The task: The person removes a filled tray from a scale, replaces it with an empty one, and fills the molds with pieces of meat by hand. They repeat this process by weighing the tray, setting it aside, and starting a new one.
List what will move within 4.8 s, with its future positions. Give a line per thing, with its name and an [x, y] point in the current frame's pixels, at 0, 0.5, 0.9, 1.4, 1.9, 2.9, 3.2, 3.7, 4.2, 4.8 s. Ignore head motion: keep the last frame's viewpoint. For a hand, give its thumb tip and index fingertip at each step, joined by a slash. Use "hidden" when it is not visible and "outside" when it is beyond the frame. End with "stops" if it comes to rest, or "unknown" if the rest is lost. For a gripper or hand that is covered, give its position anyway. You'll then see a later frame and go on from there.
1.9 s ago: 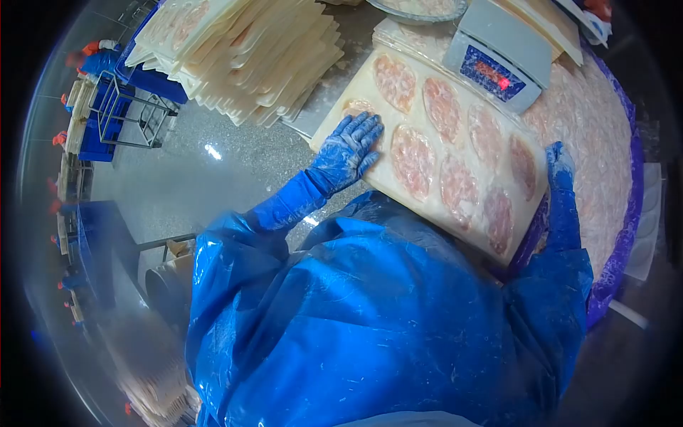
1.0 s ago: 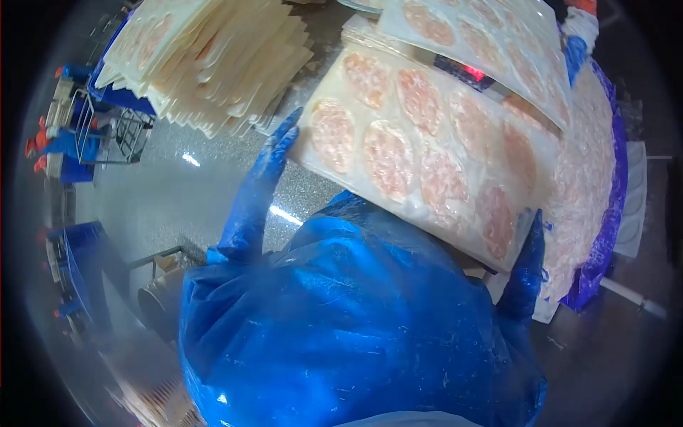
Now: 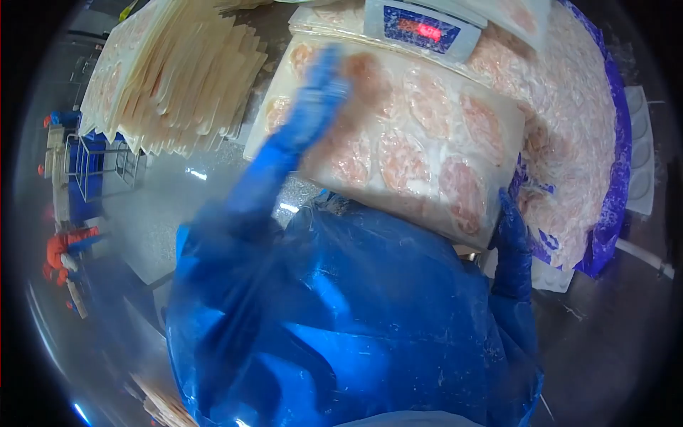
white mold tray filled with meat: [393, 128] [398, 94] [439, 9] outside outside hidden hidden hidden hidden hidden
handful of raw meat: hidden hidden hidden hidden hidden [515, 143] [522, 141] [543, 100] [410, 130] [389, 162]
left hand: [345, 84]/[332, 53] [239, 127]/[232, 108] outside unknown
right hand: [504, 195]/[499, 181] [524, 168]/[514, 155] [550, 62]/[535, 56] unknown

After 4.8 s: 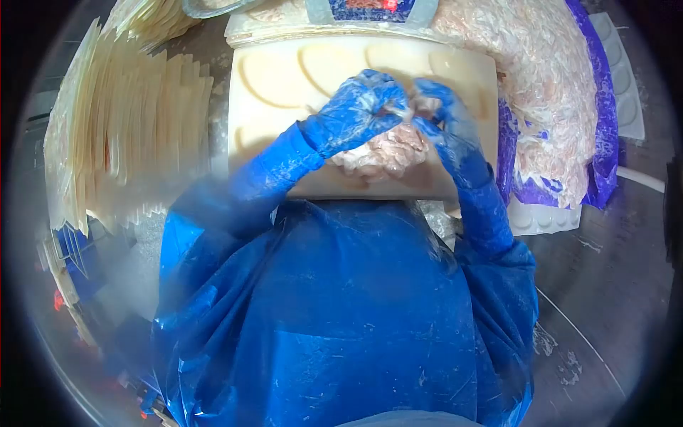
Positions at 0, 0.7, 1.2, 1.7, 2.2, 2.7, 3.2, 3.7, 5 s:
raw meat piece: [414, 109] [364, 111] [284, 72] [274, 79] [268, 78] stops
raw meat piece: hidden hidden hidden hidden hidden [420, 109] [473, 81] [480, 88] [451, 75]
left hand: [395, 120]/[399, 103] [301, 143]/[303, 122] [245, 81]/[247, 66] [260, 59]/[253, 45] [326, 87]/[312, 51] [403, 107]/[404, 91] [451, 73]/[458, 63] [444, 74]/[458, 64] [358, 123]/[357, 107]
right hand: [414, 116]/[421, 98] [349, 92]/[343, 85] [282, 31]/[281, 19] [292, 97]/[275, 79] [403, 85]/[398, 64] [429, 111]/[434, 97] [481, 75]/[480, 68] [522, 102]/[510, 81] [434, 111]/[441, 77]

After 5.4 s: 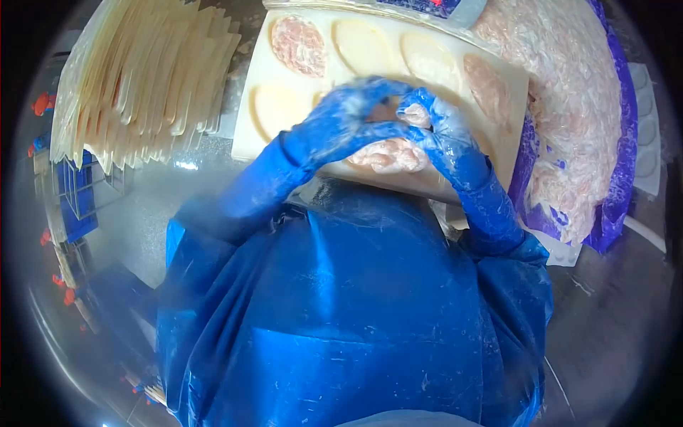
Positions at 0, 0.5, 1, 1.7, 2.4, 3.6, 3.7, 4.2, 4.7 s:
raw meat piece: [406, 113] [445, 75] [430, 60] [420, 45] [423, 54] [427, 64] stops
raw meat piece: hidden hidden hidden hidden hidden [329, 126] [335, 118] [346, 80] [352, 47]
left hand: [394, 123]/[401, 93] [417, 92]/[419, 70] [422, 96]/[435, 68] [409, 56]/[416, 35] [410, 24]/[409, 12] [326, 130]/[325, 113] [329, 134]/[329, 115] [338, 63]/[338, 61] [347, 16]/[342, 12]
right hand: [418, 104]/[408, 104] [497, 48]/[493, 32] [434, 106]/[441, 72] [420, 80]/[421, 55] [422, 95]/[430, 68] [365, 122]/[361, 110] [364, 129]/[361, 110] [391, 74]/[388, 66] [397, 27]/[403, 24]

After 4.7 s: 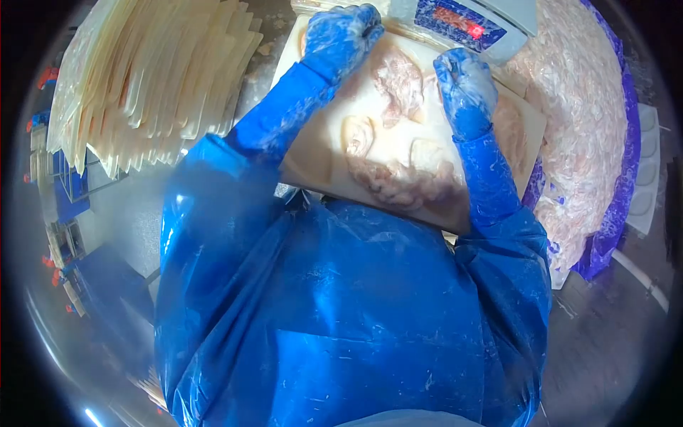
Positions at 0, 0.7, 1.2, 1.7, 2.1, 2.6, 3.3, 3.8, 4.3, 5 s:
handful of raw meat: [397, 179] [397, 179] [397, 179] [397, 179] [397, 179] [389, 178] [397, 181] [413, 179] stops
raw meat piece: hidden hidden hidden hidden hidden hidden [388, 153] [405, 131] [339, 122] [318, 128]
left hand: [387, 39]/[381, 32] [397, 54]/[400, 43] [405, 44]/[406, 26] [413, 65]/[409, 23] [448, 120]/[459, 80] [415, 143]/[431, 110] [368, 171]/[369, 152] [388, 141]/[386, 127] [288, 131]/[294, 114] [286, 169]/[302, 151]
right hand: [437, 61]/[443, 58] [434, 87]/[431, 74] [402, 131]/[394, 111] [428, 130]/[421, 112] [488, 168]/[478, 149] [408, 179]/[413, 165] [393, 168]/[398, 154] [397, 149]/[401, 129] [358, 126]/[353, 103] [322, 120]/[303, 108]

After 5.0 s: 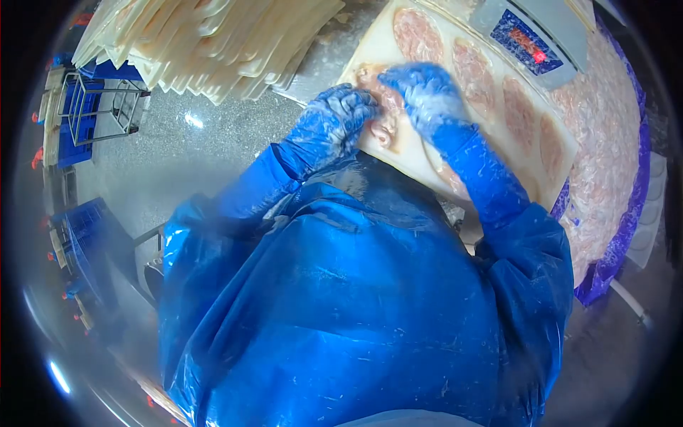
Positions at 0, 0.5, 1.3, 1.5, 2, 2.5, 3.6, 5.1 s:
handful of raw meat: [454, 181] [454, 181] [454, 181] [454, 181] [454, 181] [451, 163] hidden hidden
raw meat piece: hidden hidden hidden hidden hidden [493, 190] [522, 218] [533, 196]
raw meat piece: hidden hidden hidden hidden hidden [449, 163] hidden [490, 173]
left hand: [363, 128]/[385, 113] [368, 125]/[392, 94] [405, 130]/[418, 89] [457, 105]/[475, 66] [515, 103]/[526, 79] [467, 148]/[470, 142] [512, 213]/[535, 201] [491, 159]/[504, 148]
right hand: [404, 93]/[387, 76] [389, 80]/[382, 66] [483, 119]/[474, 107] [487, 123]/[481, 109] [530, 191]/[525, 179] [496, 178]/[502, 164] [521, 242]/[539, 222] [500, 217]/[492, 202]

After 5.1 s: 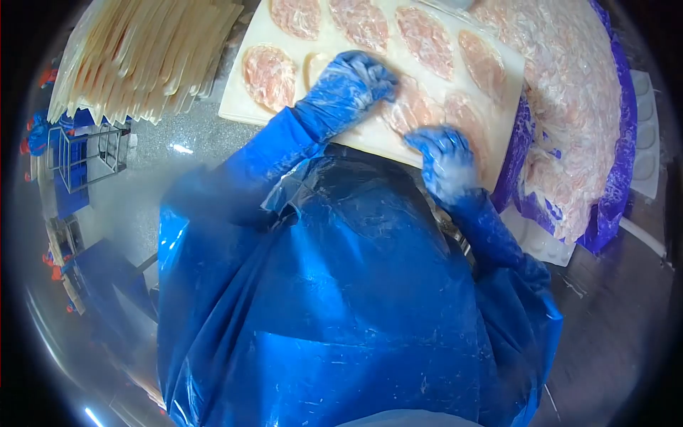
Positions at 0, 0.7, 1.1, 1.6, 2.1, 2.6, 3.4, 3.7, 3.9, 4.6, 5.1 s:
raw meat piece: [465, 121] [465, 121] [474, 144] [465, 132] stops
raw meat piece: hidden hidden hidden hidden hidden [548, 120] [517, 115] [469, 109] [403, 80] [339, 136] [335, 94]
left hand: [382, 87]/[396, 71] [409, 114]/[419, 72] [456, 166]/[471, 114] [457, 64]/[460, 25] [457, 66]/[461, 25] [457, 66]/[458, 25] [448, 69]/[467, 44] [447, 64]/[459, 42] [396, 82]/[412, 66] [322, 140]/[336, 123] [309, 100]/[327, 82]
right hand: [431, 154]/[412, 139] [449, 159]/[445, 141] [469, 58]/[484, 28] [542, 90]/[540, 73] [566, 122]/[567, 115] [550, 112]/[558, 108] [543, 121]/[534, 102] [487, 96]/[474, 80] [421, 82]/[409, 72] [359, 123]/[364, 108] [356, 131]/[345, 113]

